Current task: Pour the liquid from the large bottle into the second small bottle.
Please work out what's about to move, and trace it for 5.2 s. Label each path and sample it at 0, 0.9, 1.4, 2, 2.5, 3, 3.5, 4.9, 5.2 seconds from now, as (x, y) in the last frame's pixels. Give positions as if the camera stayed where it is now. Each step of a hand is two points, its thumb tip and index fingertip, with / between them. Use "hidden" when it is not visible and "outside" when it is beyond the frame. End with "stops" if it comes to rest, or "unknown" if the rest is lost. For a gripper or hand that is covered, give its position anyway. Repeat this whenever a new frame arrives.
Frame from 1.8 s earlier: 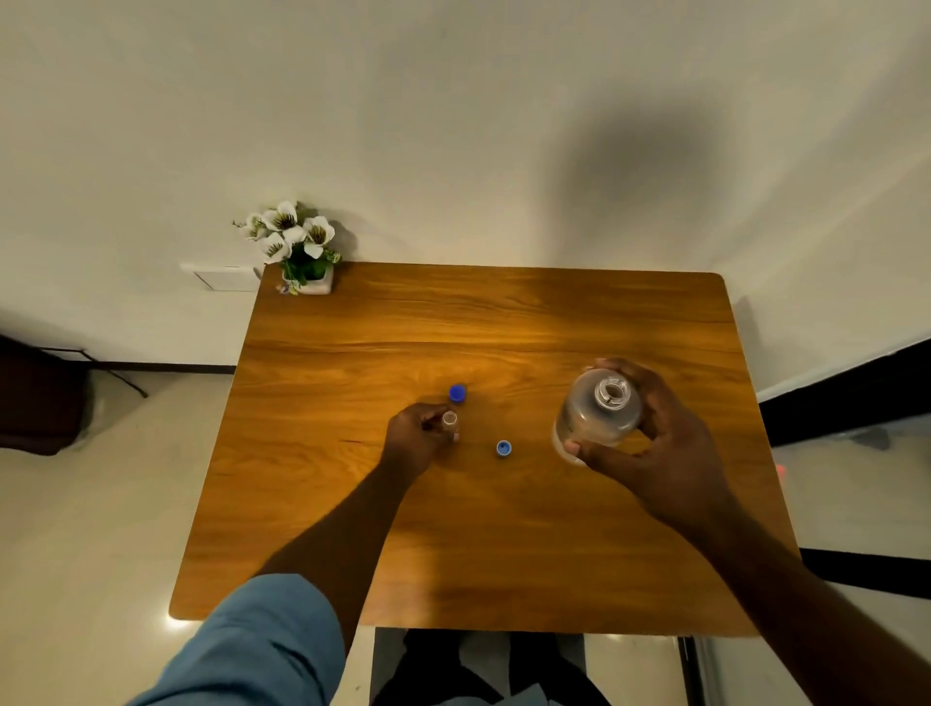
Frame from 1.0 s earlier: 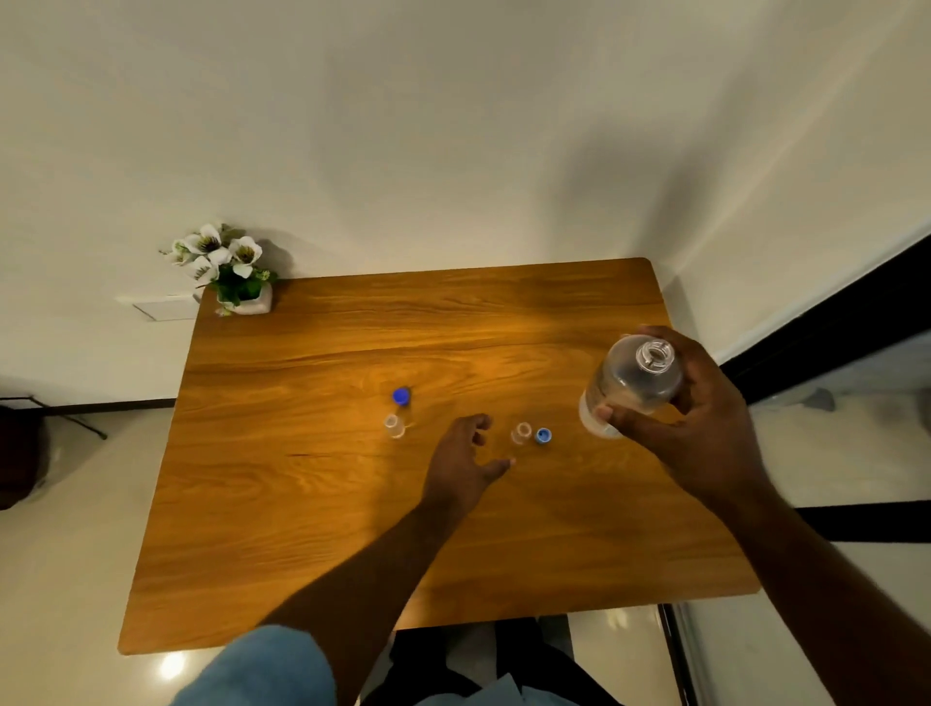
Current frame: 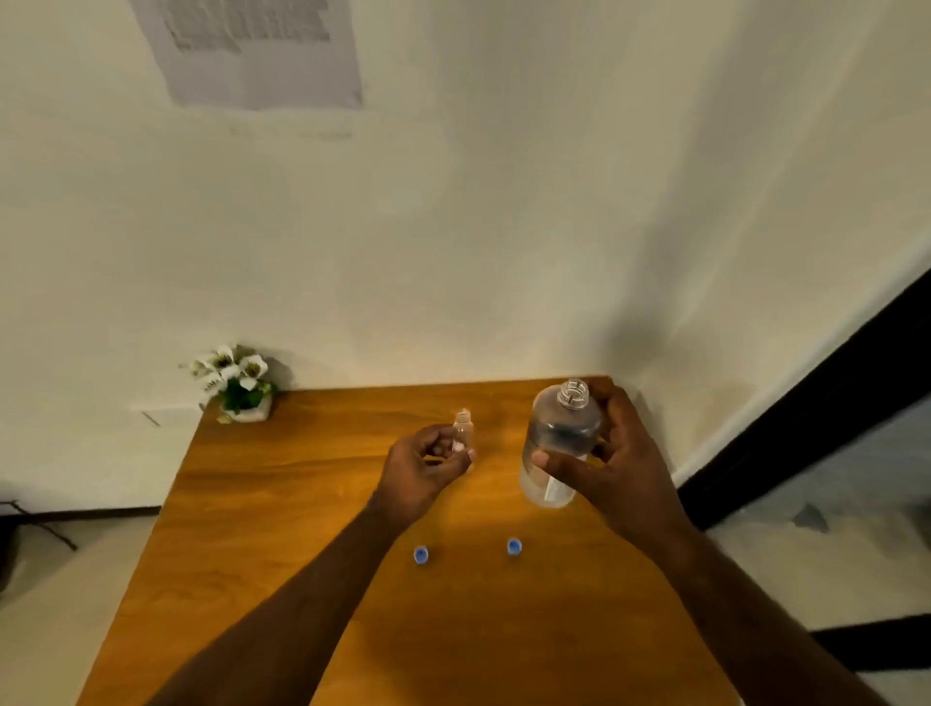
large clear bottle: (560, 444) outside outside outside outside outside outside outside outside
small clear bottle: (463, 437) (227, 66) (210, 98) (262, 125) (255, 126) (254, 119) (264, 124) (269, 129) (262, 126)
left hand: (467, 457)/(468, 440) (272, 128)/(267, 82) (247, 144)/(254, 101) (294, 174)/(278, 124) (284, 176)/(275, 129) (286, 172)/(274, 123) (297, 176)/(281, 129) (293, 176)/(281, 125) (287, 176)/(275, 123)
right hand: (538, 461)/(568, 385) (355, 89)/outside (370, 133)/outside (380, 114)/outside (382, 100)/outside (389, 80)/outside (400, 80)/outside (407, 66)/outside (399, 62)/outside

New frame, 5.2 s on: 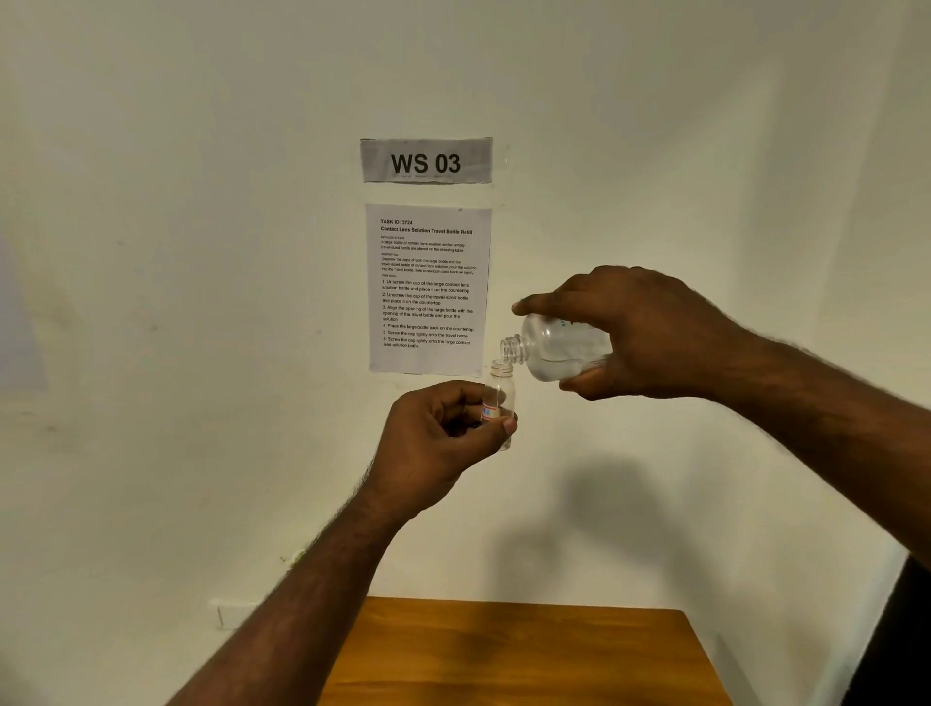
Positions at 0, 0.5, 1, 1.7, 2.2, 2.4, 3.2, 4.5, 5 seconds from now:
large clear bottle: (563, 346) (559, 346) (557, 347) (554, 345) (556, 345) (556, 344) (552, 346) (569, 345) (577, 436)
small clear bottle: (500, 403) (496, 405) (495, 407) (493, 404) (494, 405) (494, 404) (491, 403) (507, 400) (511, 465)
left hand: (505, 423)/(499, 400) (502, 424)/(496, 401) (502, 424)/(496, 403) (499, 422)/(493, 401) (500, 424)/(496, 399) (498, 423)/(496, 399) (499, 423)/(495, 400) (511, 420)/(512, 401) (516, 488)/(519, 462)
right hand: (565, 384)/(520, 305) (564, 384)/(517, 307) (561, 384)/(513, 309) (560, 379)/(510, 305) (561, 381)/(512, 306) (560, 382)/(512, 305) (557, 383)/(509, 307) (573, 384)/(530, 308) (548, 466)/(559, 383)

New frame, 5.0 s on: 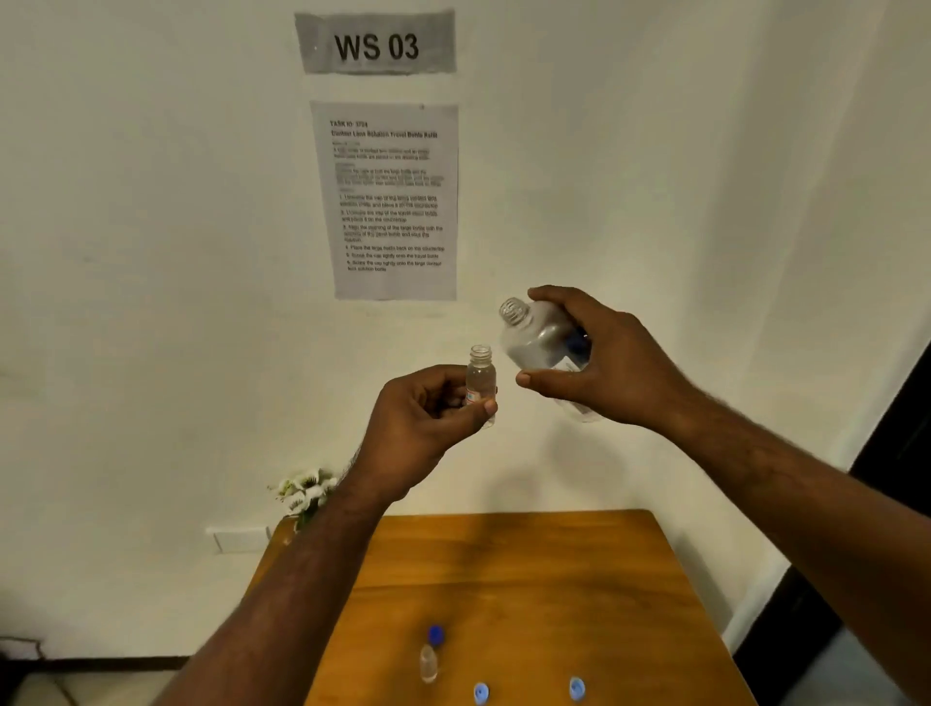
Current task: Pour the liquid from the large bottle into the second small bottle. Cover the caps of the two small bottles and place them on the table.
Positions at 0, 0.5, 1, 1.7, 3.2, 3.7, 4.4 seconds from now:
large clear bottle: (550, 349) (587, 509) (607, 572) (554, 557) (468, 535) stops
small clear bottle: (482, 383) (513, 571) (519, 665) (517, 664) (507, 651) (507, 651) hidden
small light blue cap: (482, 693) (482, 693) (482, 693) (482, 693) (482, 693) (476, 679) (469, 659)
left hand: (487, 405)/(489, 380) (522, 591)/(515, 569) (524, 686)/(521, 661) (523, 682)/(510, 650) (441, 673)/(425, 632) (424, 681)/(414, 641) (434, 663)/(429, 639)
right hand: (520, 381)/(531, 294) (568, 520)/(577, 463) (596, 604)/(601, 542) (544, 588)/(552, 535) (471, 591)/(479, 559) (447, 668)/(453, 660) (455, 659)/(454, 629)

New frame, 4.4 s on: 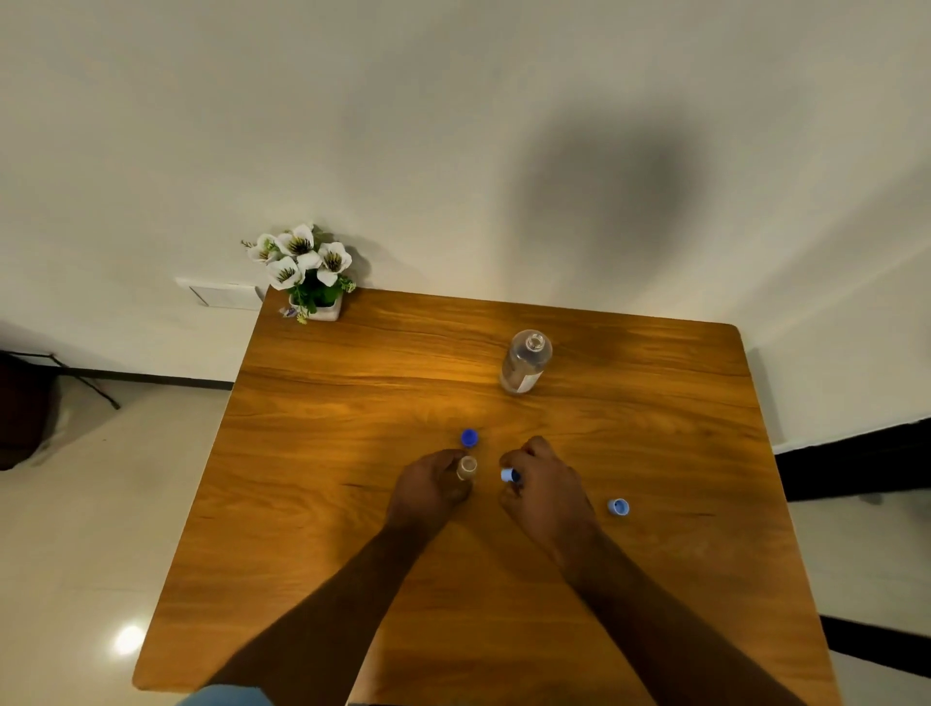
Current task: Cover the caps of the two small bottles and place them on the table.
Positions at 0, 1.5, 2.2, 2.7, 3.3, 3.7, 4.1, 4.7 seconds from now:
small clear bottle: (465, 469) hidden hidden hidden hidden hidden hidden (745, 335)
small light blue cap: (509, 475) hidden hidden hidden hidden hidden hidden (759, 299)

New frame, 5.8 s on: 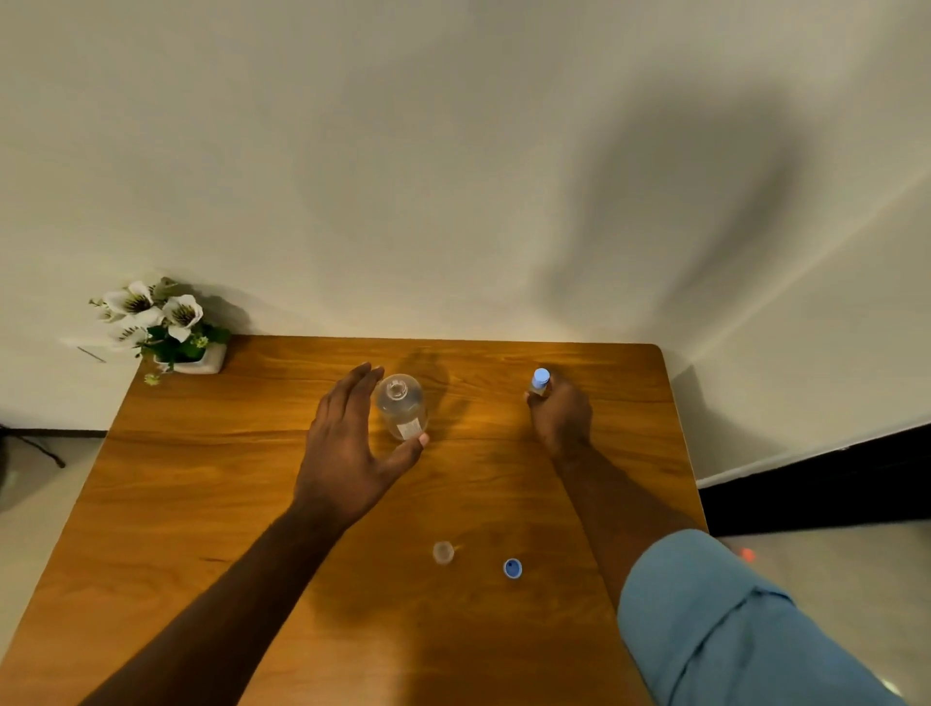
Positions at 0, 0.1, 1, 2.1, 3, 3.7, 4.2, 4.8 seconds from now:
small clear bottle: (538, 390) (541, 380) (547, 354) stops
small light blue cap: (541, 377) (544, 367) (553, 340) stops
left hand: (426, 434)/(376, 366) (425, 430)/(376, 363) (411, 473)/(379, 408) (449, 568)/(446, 532) unknown
right hand: (528, 391)/(544, 380) (530, 381)/(547, 371) (531, 453)/(550, 439) (507, 583)/(507, 556) unknown

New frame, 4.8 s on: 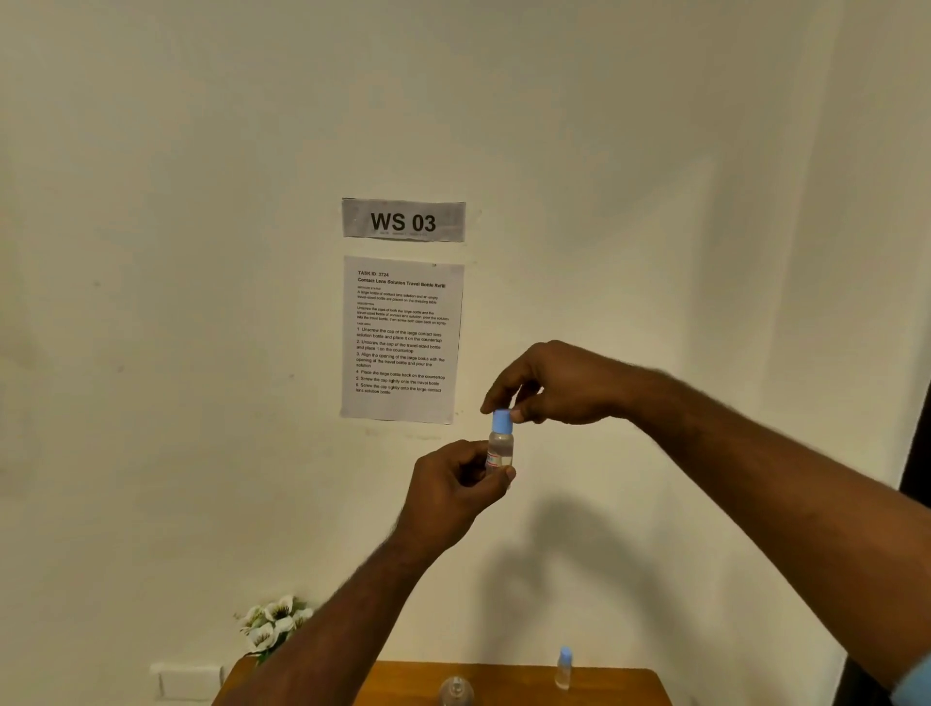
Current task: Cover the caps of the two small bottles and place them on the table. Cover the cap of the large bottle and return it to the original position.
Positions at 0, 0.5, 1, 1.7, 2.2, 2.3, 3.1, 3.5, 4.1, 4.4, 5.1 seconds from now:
large clear bottle: (457, 693) (457, 693) (457, 693) (457, 693) (457, 693) (457, 693) (457, 693) (457, 693) (457, 693) (457, 693) (458, 665)
small clear bottle: (500, 453) (509, 459) (515, 507) (543, 690) (548, 680) (544, 675) (537, 663) stops
small light blue cap: (502, 421) (510, 423) (515, 480) (543, 672) (546, 665) (543, 661) (539, 649) stops
left hand: (506, 469)/(505, 456) (516, 477)/(513, 470) (522, 524)/(523, 505) (452, 681)/(422, 631) outside/(407, 675) outside/(405, 679) outside/(397, 691) outside outside outside/(427, 696) (476, 687)/(453, 646)
right hand: (512, 418)/(485, 405) (504, 430)/(506, 425) (507, 512)/(508, 497) (533, 698)/(544, 687) (537, 687)/(550, 684) (534, 681)/(546, 681) outside outside outside outside outside

